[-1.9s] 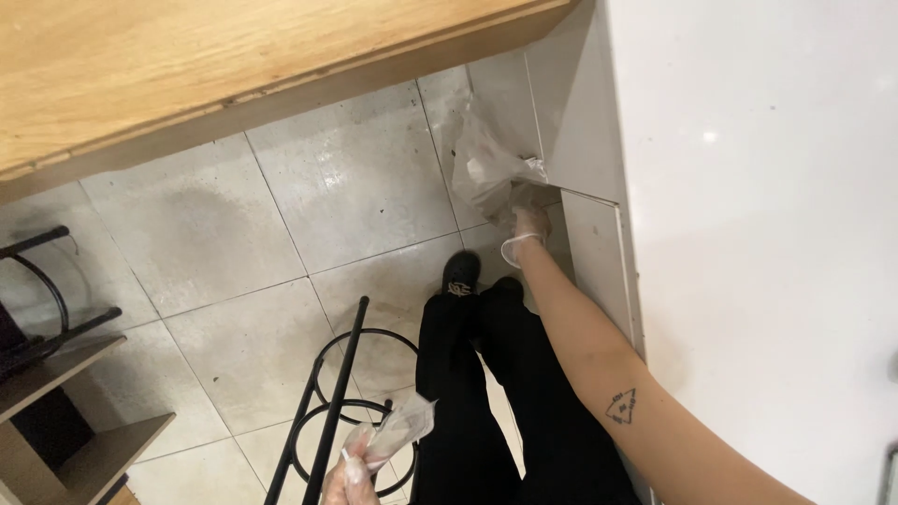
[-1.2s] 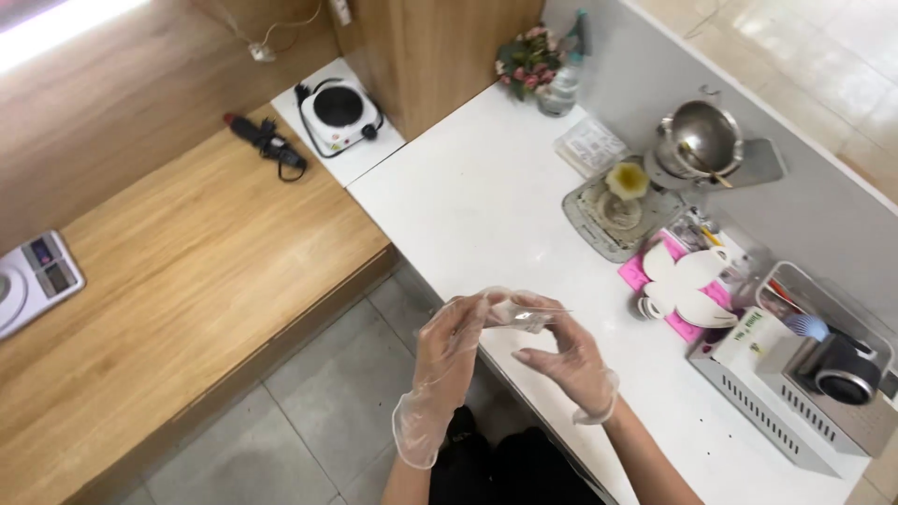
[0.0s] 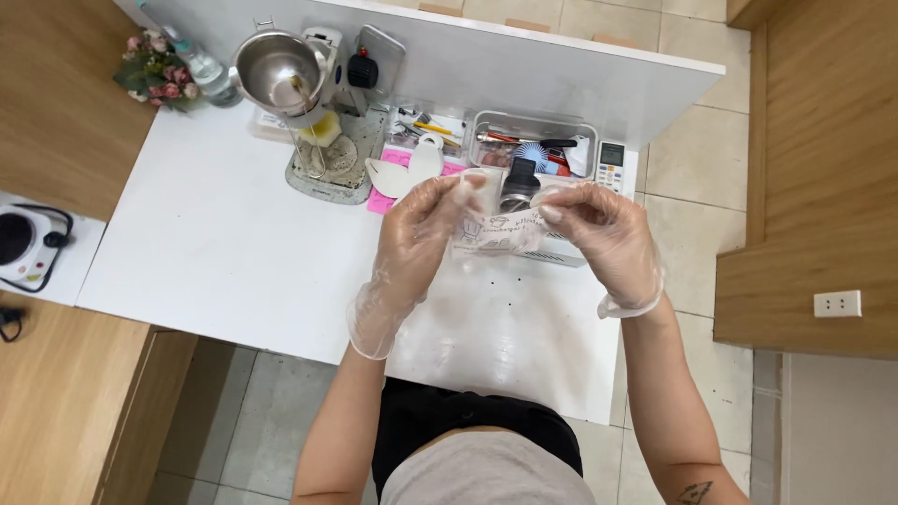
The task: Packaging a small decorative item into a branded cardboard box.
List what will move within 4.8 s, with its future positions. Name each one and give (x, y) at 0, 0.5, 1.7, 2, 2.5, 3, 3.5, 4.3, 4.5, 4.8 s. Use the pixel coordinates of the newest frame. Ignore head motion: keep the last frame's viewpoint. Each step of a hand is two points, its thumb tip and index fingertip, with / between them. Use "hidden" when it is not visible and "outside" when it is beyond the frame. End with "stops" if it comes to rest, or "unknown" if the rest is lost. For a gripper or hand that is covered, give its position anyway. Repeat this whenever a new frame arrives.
printed plastic pouch with white ornament: (500, 230) (513, 219) (484, 204) (459, 215) (440, 242) (428, 247) (443, 270) (433, 264) (425, 272) (421, 276)
left hand: (469, 201)/(480, 182) (485, 197)/(500, 176) (441, 205)/(439, 183) (450, 210)/(440, 195) (376, 230)/(438, 228) (410, 219)/(463, 222) (433, 246)/(454, 247) (376, 183)/(355, 149) (390, 187)/(376, 153) (420, 177)/(401, 139)
right hand: (550, 215)/(548, 208) (550, 193)/(551, 188) (541, 210)/(538, 206) (475, 225)/(499, 165) (439, 286)/(424, 261) (450, 257)/(465, 244) (462, 258)/(473, 261) (459, 248)/(451, 256) (451, 258)/(445, 265) (449, 262)/(441, 269)

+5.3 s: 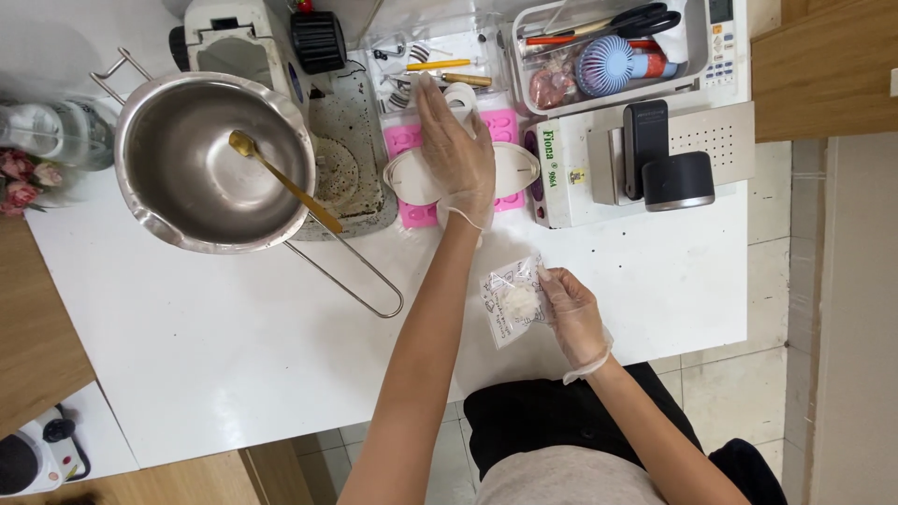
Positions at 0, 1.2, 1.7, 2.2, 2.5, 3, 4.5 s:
printed plastic pouch with white ornament: (515, 300) (517, 297) (519, 297) (536, 302) (574, 347) (645, 412) (576, 353)
petal-fold cardboard box, green outside and white inside: (497, 168) (497, 168) (476, 167) (478, 178) (522, 250) (576, 346) (565, 331)
left hand: (475, 111)/(423, 80) (482, 119)/(425, 90) (482, 132)/(455, 114) (477, 171)/(475, 153) (517, 231)/(511, 227) (546, 285)/(544, 276) (558, 381)/(582, 351)
right hand: (546, 274)/(537, 281) (551, 273)/(539, 278) (552, 275)/(542, 280) (569, 277)/(558, 283) (608, 311)/(595, 315) (673, 367)/(657, 366) (578, 286)/(570, 246)

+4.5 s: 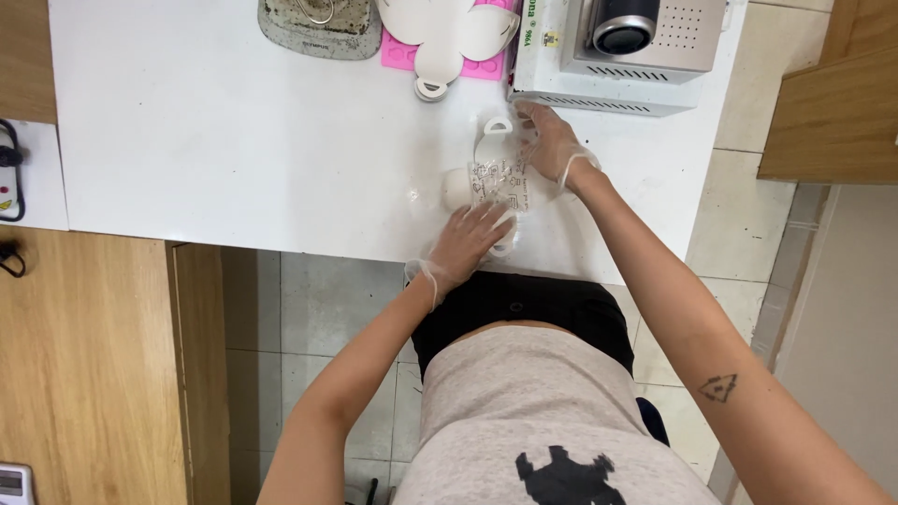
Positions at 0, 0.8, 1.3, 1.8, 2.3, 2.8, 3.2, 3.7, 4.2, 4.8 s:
petal-fold cardboard box, green outside and white inside: (495, 180) (492, 198) (491, 199) (489, 200) (485, 196) (495, 197) (498, 199) (495, 193) (505, 192) (512, 188)
left hand: (483, 250)/(511, 218) (491, 229)/(489, 216) (485, 211)/(480, 197) (488, 209)/(486, 196) (448, 211)/(438, 181) (479, 210)/(483, 184) (487, 212)/(499, 178) (499, 210)/(491, 177) (496, 202)/(494, 189) (490, 203)/(503, 192)
right hand: (520, 146)/(522, 103) (514, 190)/(512, 177) (512, 204)/(505, 193) (507, 214)/(500, 203) (504, 205)/(500, 197) (504, 204)/(500, 195) (505, 205)/(501, 194) (509, 201)/(509, 189) (513, 200)/(508, 186) (518, 188)/(520, 187)

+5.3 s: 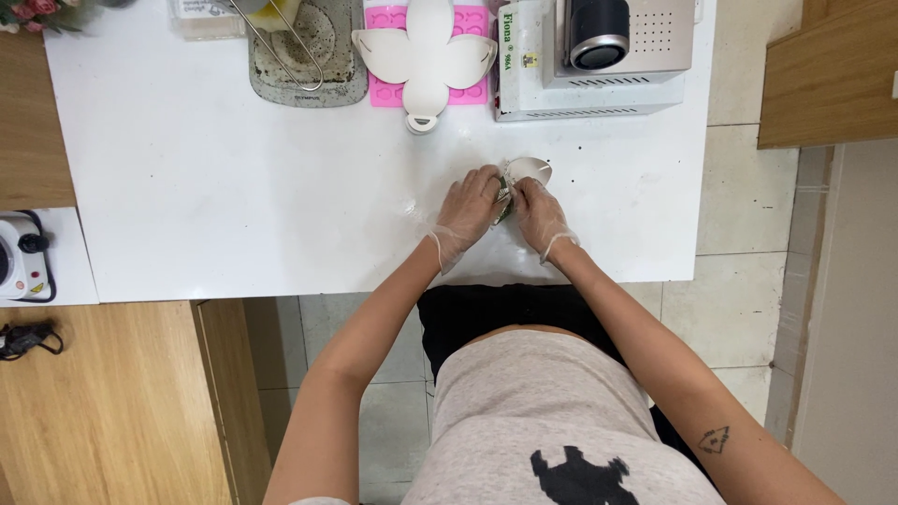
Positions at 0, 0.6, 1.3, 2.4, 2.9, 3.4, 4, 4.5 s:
left hand: (504, 203)/(496, 187) (505, 198)/(494, 202) (492, 188)/(492, 189) (473, 221)/(449, 210) (494, 215)/(471, 196) (503, 209)/(478, 193) (508, 201)/(492, 185) (492, 196)/(505, 182)
right hand: (515, 192)/(516, 190) (514, 192)/(515, 189) (524, 184)/(520, 162) (514, 195)/(513, 188) (508, 195)/(504, 187) (517, 196)/(513, 185) (513, 191)/(516, 178) (516, 177)/(523, 174)

